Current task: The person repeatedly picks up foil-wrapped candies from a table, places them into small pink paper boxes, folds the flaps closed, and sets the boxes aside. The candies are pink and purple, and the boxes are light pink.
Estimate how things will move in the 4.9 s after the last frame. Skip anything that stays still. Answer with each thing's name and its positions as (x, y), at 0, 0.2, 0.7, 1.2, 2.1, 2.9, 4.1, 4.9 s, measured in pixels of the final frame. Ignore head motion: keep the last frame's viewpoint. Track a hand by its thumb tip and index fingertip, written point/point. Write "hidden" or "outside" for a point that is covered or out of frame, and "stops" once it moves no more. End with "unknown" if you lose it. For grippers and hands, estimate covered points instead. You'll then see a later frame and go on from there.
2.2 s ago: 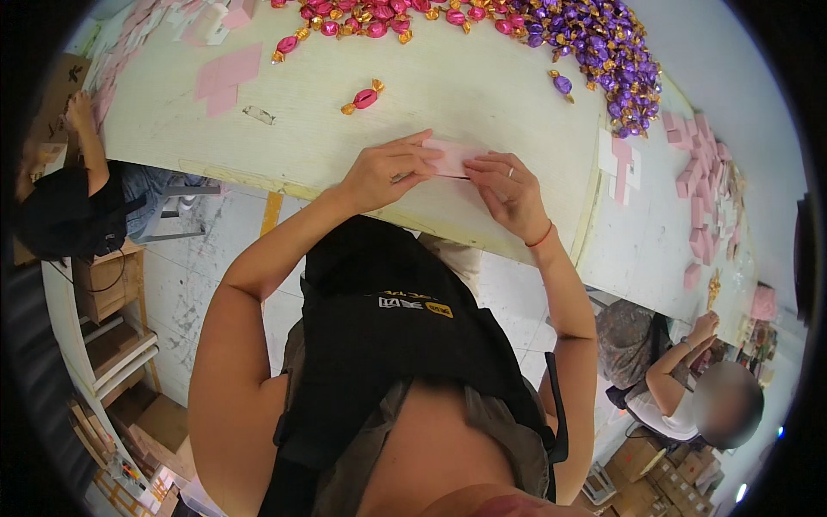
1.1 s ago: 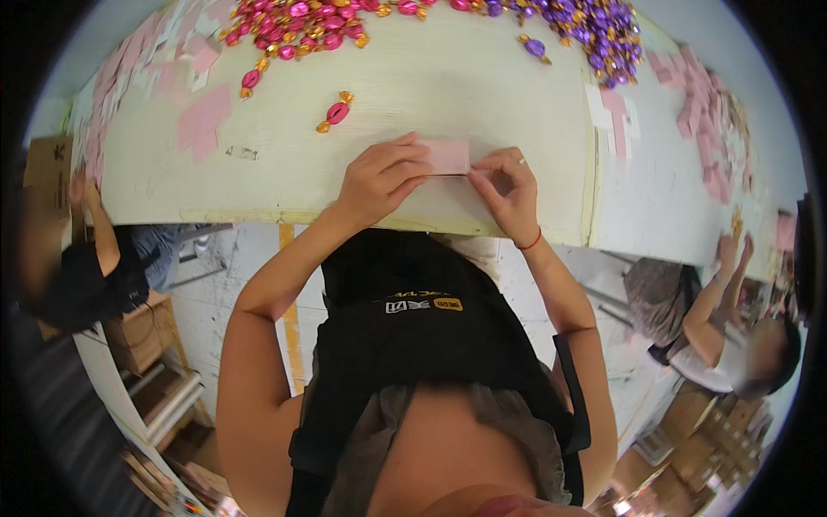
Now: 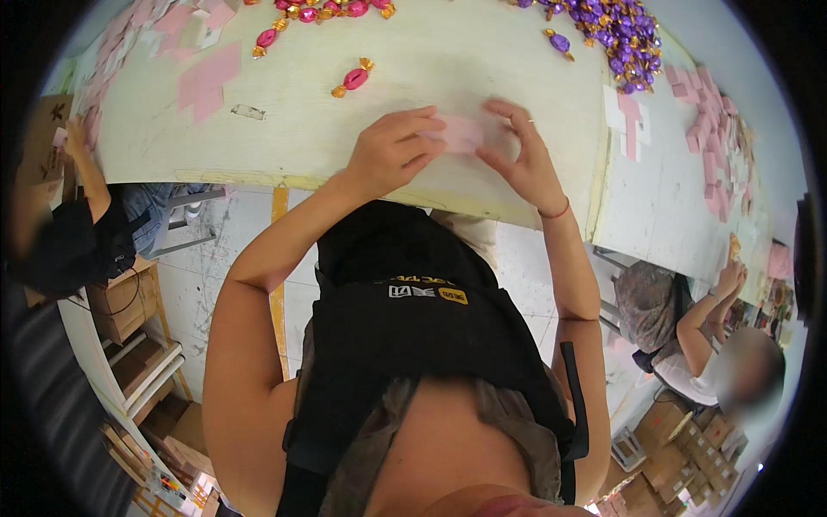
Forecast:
light pink paper box: (455, 134) (441, 149) hidden hidden hidden hidden hidden hidden
light pink paper box: hidden hidden (212, 6) (422, 58) (428, 182) (441, 127) (445, 178) (468, 157)
light pink paper box: hidden hidden hidden hidden (428, 65) (447, 17) stops
purple foil-wrapped candy: (560, 43) (560, 43) (560, 43) (540, 81) (485, 184) (460, 130) (452, 185) hidden
pink foil-wrapped candy: outside outside outside outside (467, 154) (445, 132) (438, 173) hidden
left hand: (432, 151)/(439, 146) (431, 156)/(437, 148) (229, 16)/(210, 21) (387, 100)/(403, 85) (404, 52)/(396, 7) (413, 104)/(443, 76) (388, 197)/(371, 162) (453, 148)/(472, 130)
right hand: (480, 151)/(488, 109) (444, 170)/(441, 114) (557, 57)/(573, 38) (434, 6)/outside (461, 174)/(460, 159) (449, 135)/(442, 104) (480, 165)/(469, 129) (474, 177)/(465, 142)

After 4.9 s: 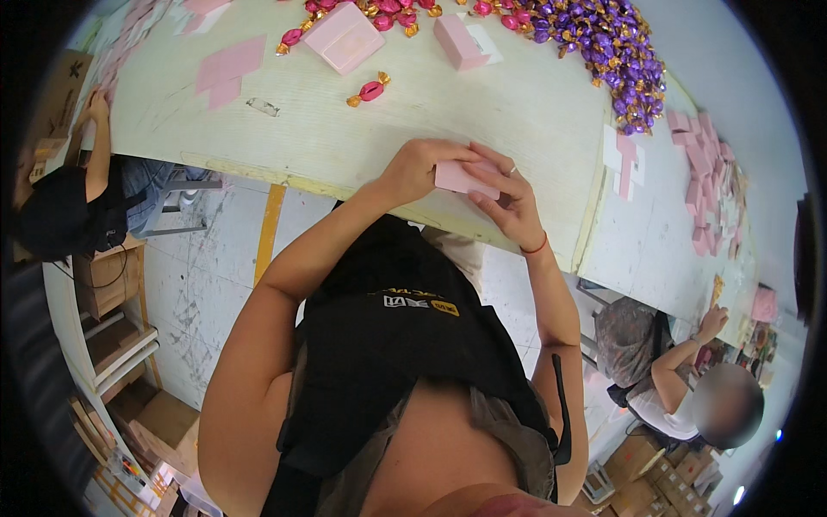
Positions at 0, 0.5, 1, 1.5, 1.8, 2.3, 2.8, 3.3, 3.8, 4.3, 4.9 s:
light pink paper box: (467, 180) (462, 176) (458, 177) (604, 173) hidden hidden hidden hidden hidden hidden hidden
light pink paper box: (464, 43) (464, 43) (464, 43) (467, 41) (470, 70) (466, 107) (481, 122) (484, 127) (484, 138) (476, 138) (468, 135)
pink foil-wrapped candy: hidden hidden hidden hidden hidden (538, 97) (468, 126) (473, 137) (469, 148) hidden hidden
left hand: (453, 170)/(474, 154) (436, 193)/(442, 184) (434, 194)/(433, 188) (458, 65)/(458, 46) (460, 45)/(451, 36) (431, 110)/(420, 107) (450, 124)/(440, 112) (460, 123)/(446, 119) (466, 130)/(473, 119) (451, 146)/(470, 118) (457, 152)/(464, 134)
right hand: (470, 199)/(466, 165) (473, 195)/(466, 174) (485, 204)/(474, 187) (587, 185)/(613, 166) (523, 31)/(541, 15) (530, 99)/(538, 93) (486, 144)/(477, 117) (531, 141)/(541, 117) (494, 145)/(485, 118) (483, 158)/(480, 127) (484, 163)/(478, 139)

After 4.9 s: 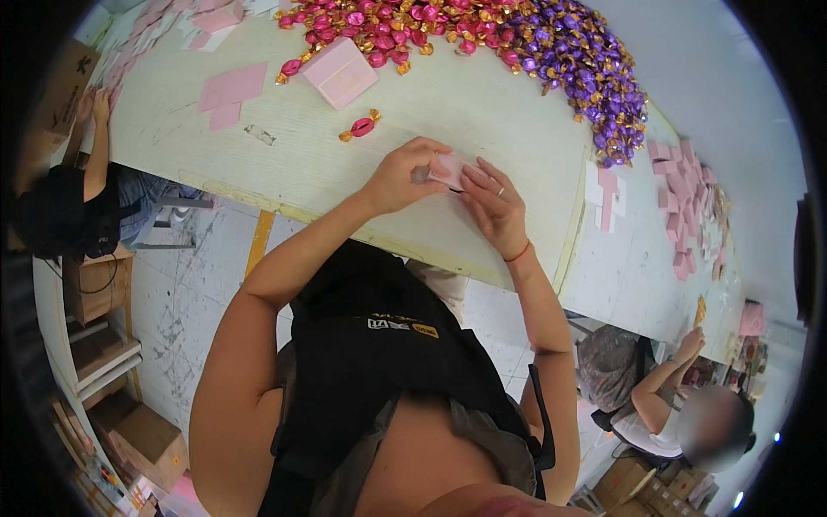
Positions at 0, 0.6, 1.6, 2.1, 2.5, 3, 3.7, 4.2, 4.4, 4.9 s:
light pink paper box: (340, 72) (340, 72) (412, 98) (452, 158) (462, 166) (465, 173) (457, 170) (463, 183) (577, 189) hidden
pink foil-wrapped candy: hidden hidden hidden (471, 159) (466, 179) (465, 186) hidden hidden hidden hidden
left hand: (441, 189)/(447, 171) (438, 199)/(439, 198) (401, 91)/(408, 80) (443, 146)/(460, 146) (440, 150)/(454, 136) (451, 171)/(465, 156) (437, 182)/(450, 173) (430, 192)/(446, 187) (421, 162)/(439, 143) (460, 17)/outside
right hand: (466, 199)/(461, 176) (472, 202)/(462, 181) (511, 74)/(520, 68) (448, 152)/(455, 127) (492, 186)/(486, 163) (473, 194)/(468, 168) (471, 195)/(465, 172) (468, 208)/(466, 175) (551, 202)/(565, 180) (596, 87)/(609, 91)

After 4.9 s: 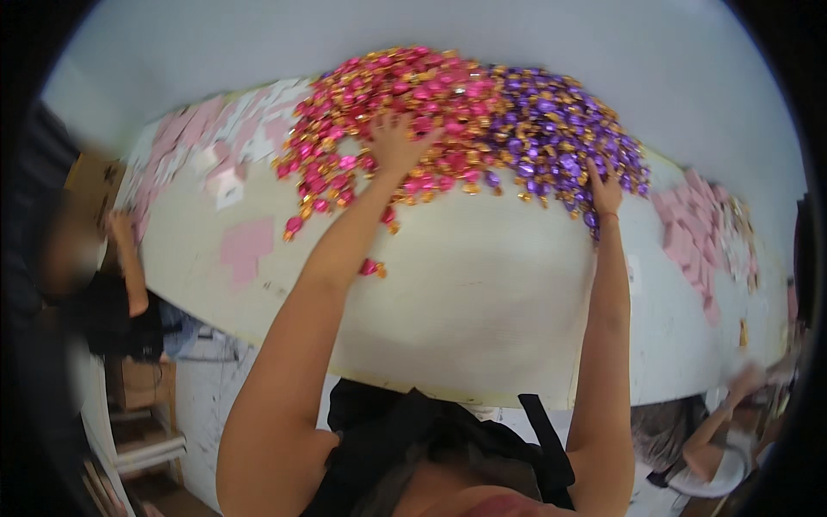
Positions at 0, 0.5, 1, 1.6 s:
light pink paper box: (226, 182) (226, 182) (275, 154) (449, 308)
left hand: (442, 134)/(407, 116) (306, 162)/(296, 132) (252, 153)/(250, 152) (423, 306)/(422, 272)
right hand: (589, 162)/(604, 157) (592, 239)/(609, 214) (500, 271)/(488, 253) (521, 320)/(529, 318)

